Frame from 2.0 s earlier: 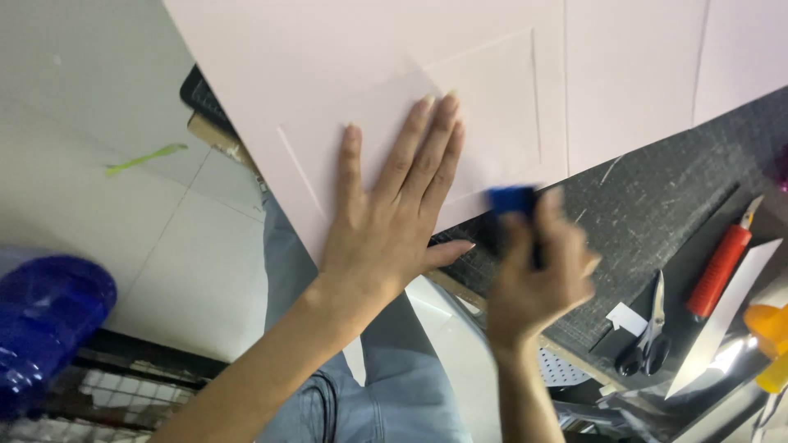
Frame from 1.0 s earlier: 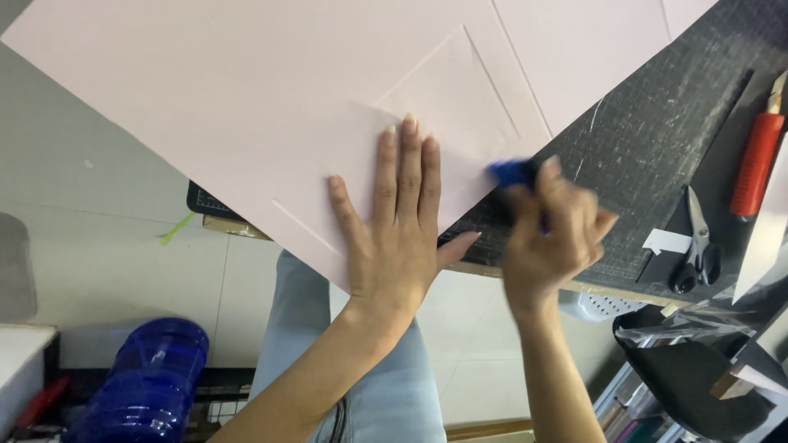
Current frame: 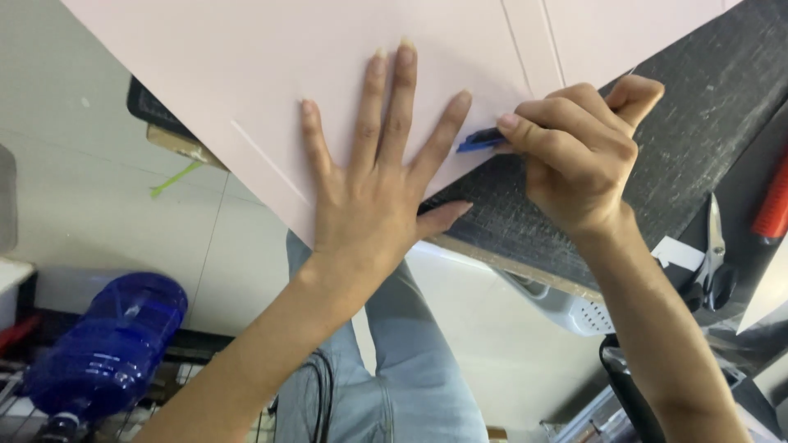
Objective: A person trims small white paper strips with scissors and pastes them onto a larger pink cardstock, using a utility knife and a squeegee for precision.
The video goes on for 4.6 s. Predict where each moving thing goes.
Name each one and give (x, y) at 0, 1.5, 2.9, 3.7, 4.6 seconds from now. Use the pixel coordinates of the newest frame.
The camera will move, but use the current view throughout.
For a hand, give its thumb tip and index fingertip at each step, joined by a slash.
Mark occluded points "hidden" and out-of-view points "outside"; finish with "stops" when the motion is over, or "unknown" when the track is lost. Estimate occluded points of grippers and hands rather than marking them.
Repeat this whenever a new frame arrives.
large pink cardstock: (369, 68) outside outside (446, 6) (441, 5)
blue squeegee: (485, 140) (649, 240) stops
small white paper piece: hidden hidden (553, 231) (501, 215) (510, 212)
left hand: (469, 206)/(473, 89) (484, 225)/(494, 136) (504, 210)/(512, 163) (349, 246)/(410, 214) (345, 243)/(410, 213)
right hand: (534, 108)/(501, 131) (735, 242)/(770, 229) (559, 248)/(577, 246) (504, 232)/(510, 239) (512, 227)/(517, 234)

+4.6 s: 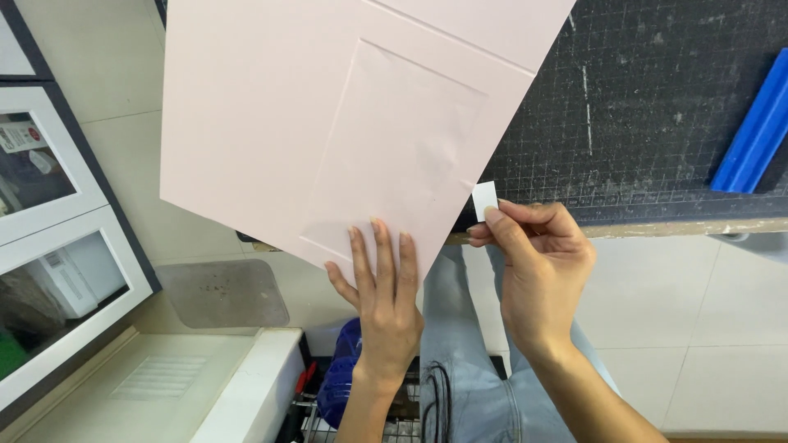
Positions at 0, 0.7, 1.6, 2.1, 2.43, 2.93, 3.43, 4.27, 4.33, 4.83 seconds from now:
large pink cardstock: (351, 80) (343, 80) (345, 91) (338, 84) (339, 80) (334, 4) (333, 69) (345, 141) (347, 147) (352, 156)
blue squeegee: (757, 133) (757, 133) (757, 133) (757, 133) (757, 133) (757, 133) (757, 133) (440, 172) (447, 184) (456, 145)
small white paper piece: (485, 199) (480, 191) (476, 193) (473, 190) (484, 195) outside hidden hidden hidden hidden
left hand: (378, 274)/(405, 235) (385, 272)/(410, 238) (382, 276)/(414, 238) (386, 273)/(415, 238) (382, 281)/(420, 236) (437, 243)/(439, 212) (447, 214)/(457, 164) (459, 221)/(406, 142) stops
right hand: (494, 212)/(502, 216) (485, 206)/(492, 202) (483, 202)/(487, 203) (479, 200)/(481, 196) (496, 209)/(499, 196) outside outside (464, 131)/(418, 155) (460, 149)/(425, 170) (466, 135)/(450, 146)

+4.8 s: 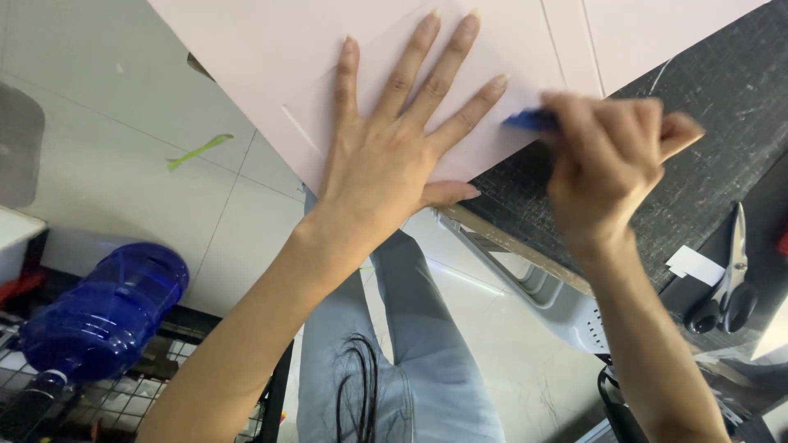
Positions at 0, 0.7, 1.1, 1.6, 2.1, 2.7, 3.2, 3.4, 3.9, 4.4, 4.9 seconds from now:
large pink cardstock: (431, 49) (422, 59) (421, 8) (433, 28) (427, 29) (422, 21) (420, 15) (428, 16) (442, 10) (675, 15) outside
blue squeegee: (532, 121) (453, 202) (682, 222) (516, 190) (515, 204) (476, 217) (452, 214) (515, 182) (491, 198) (673, 311) (585, 245)
left hand: (474, 197)/(511, 77) (465, 214)/(509, 79) (379, 197)/(450, 124) (361, 236)/(332, 195) (363, 240)/(357, 220) (361, 241)/(355, 219) (362, 237)/(356, 213) (359, 240)/(355, 216) (359, 240)/(348, 210) (570, 309)/(546, 329) (708, 42)/outside
right hand: (562, 117)/(534, 117) (518, 177)/(474, 176) (674, 220)/(756, 192) (510, 214)/(529, 193) (508, 221)/(535, 204) (487, 233)/(509, 219) (461, 241)/(469, 229) (525, 204)/(539, 185) (495, 218)/(509, 198) (681, 315)/(723, 321) (573, 275)/(621, 248)

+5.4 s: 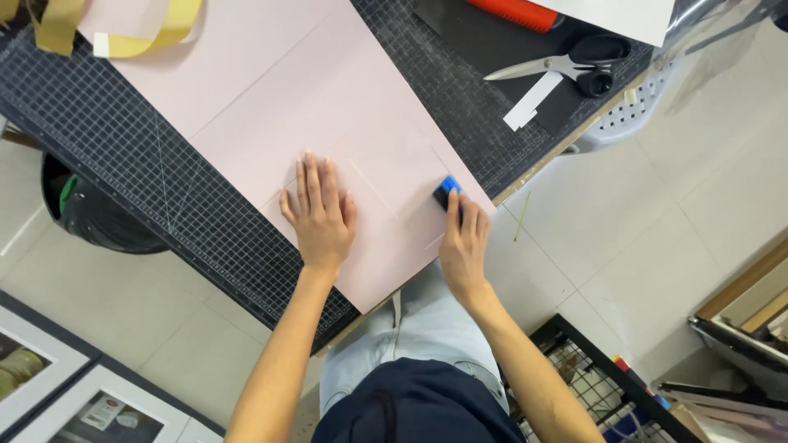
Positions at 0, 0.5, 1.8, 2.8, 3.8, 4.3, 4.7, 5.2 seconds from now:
large pink cardstock: (295, 111) (294, 100) (288, 103) (321, 155) (334, 166) (334, 166) (328, 164) (326, 164)
blue squeegee: (448, 193) (440, 180) (411, 127) (416, 119) (442, 133) (431, 130) (429, 141) (409, 113)
right hand: (458, 220)/(452, 195) (449, 204)/(446, 180) (441, 147)/(426, 120) (430, 112)/(422, 118) (445, 129)/(449, 128) (439, 128)/(437, 130) (439, 128)/(433, 133) (420, 111)/(415, 113)

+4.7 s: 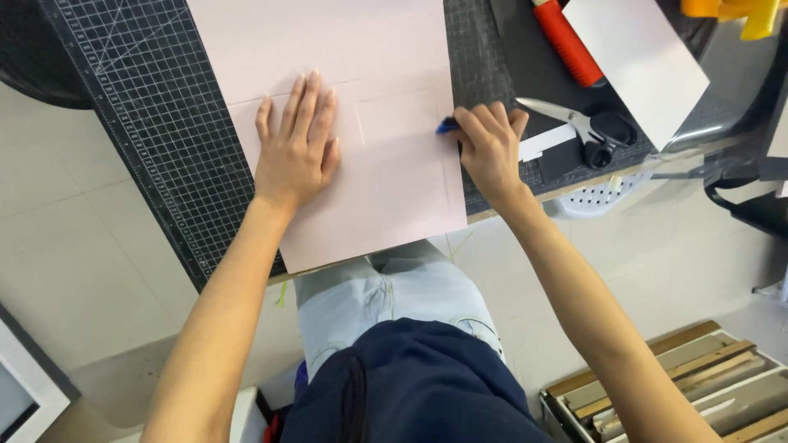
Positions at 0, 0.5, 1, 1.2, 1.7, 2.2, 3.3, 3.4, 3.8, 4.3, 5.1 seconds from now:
large pink cardstock: (339, 92) (337, 90) (340, 95) (342, 108) (350, 119) (361, 169) (280, 282) (271, 291) (236, 343) (260, 332) (246, 190)
blue squeegee: (448, 126) (442, 88) (447, 144) (444, 71) (490, 235) (488, 270) (510, 342) (510, 339) (504, 324) (505, 339) (479, 130)
left hand: (338, 137)/(332, 90) (337, 136)/(332, 91) (337, 136)/(333, 91) (338, 137)/(333, 94) (338, 138)/(334, 95) (338, 320)/(370, 288) (116, 325)/(138, 359) (107, 335)/(125, 370) (22, 377)/(111, 377) outside outside
right hand: (462, 118)/(457, 119) (453, 92)/(448, 90) (466, 137)/(451, 134) (450, 85)/(451, 70) (482, 235)/(491, 224) (485, 259)/(506, 256) (536, 338)/(515, 311) (537, 335)/(518, 307) (531, 321)/(511, 292) (532, 340)/(514, 306) (470, 154)/(505, 114)

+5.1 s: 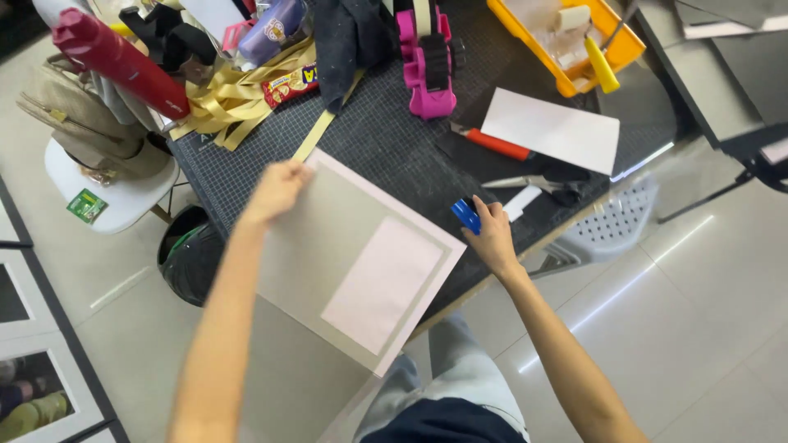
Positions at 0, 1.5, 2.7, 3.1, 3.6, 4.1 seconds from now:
large pink cardstock: (326, 295) (329, 221) (320, 236) stops
blue squeegee: (467, 215) (488, 209) stops
red utility knife: (495, 143) (381, 164) (385, 176) (390, 185) (403, 202) (416, 219)
left hand: (307, 172)/(313, 174) (375, 173)/(362, 154) stops
right hand: (467, 232)/(477, 198) (386, 174)/(381, 153) (390, 180)/(373, 159) (395, 189)/(379, 169) (407, 206)/(390, 182) (420, 223)/(402, 199)

